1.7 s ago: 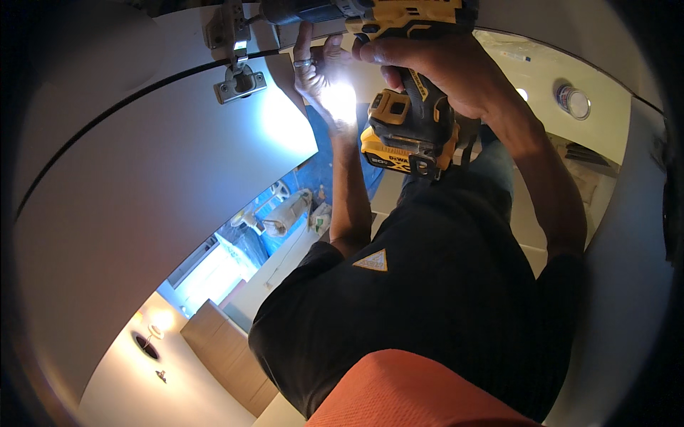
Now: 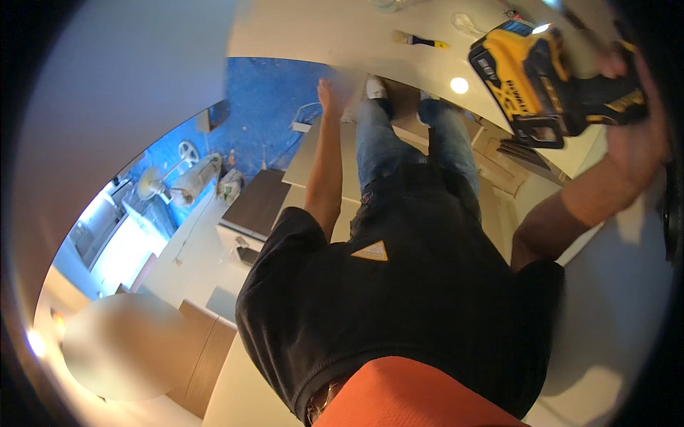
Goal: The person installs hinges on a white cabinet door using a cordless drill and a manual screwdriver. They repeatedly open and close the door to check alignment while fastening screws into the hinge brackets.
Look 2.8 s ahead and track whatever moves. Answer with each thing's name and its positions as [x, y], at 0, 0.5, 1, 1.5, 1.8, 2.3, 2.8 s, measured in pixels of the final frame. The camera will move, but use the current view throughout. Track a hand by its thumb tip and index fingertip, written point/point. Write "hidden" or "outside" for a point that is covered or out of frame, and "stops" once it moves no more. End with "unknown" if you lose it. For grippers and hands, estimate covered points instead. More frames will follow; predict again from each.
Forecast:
yellow and black DeWalt cordless drill: [572, 91] [588, 120] [603, 151] [613, 184] [590, 183] [580, 163] [587, 126]
left hand: [320, 76]/[326, 73] [320, 81]/[327, 75] [344, 160]/[348, 155] [384, 52]/[384, 34] unknown

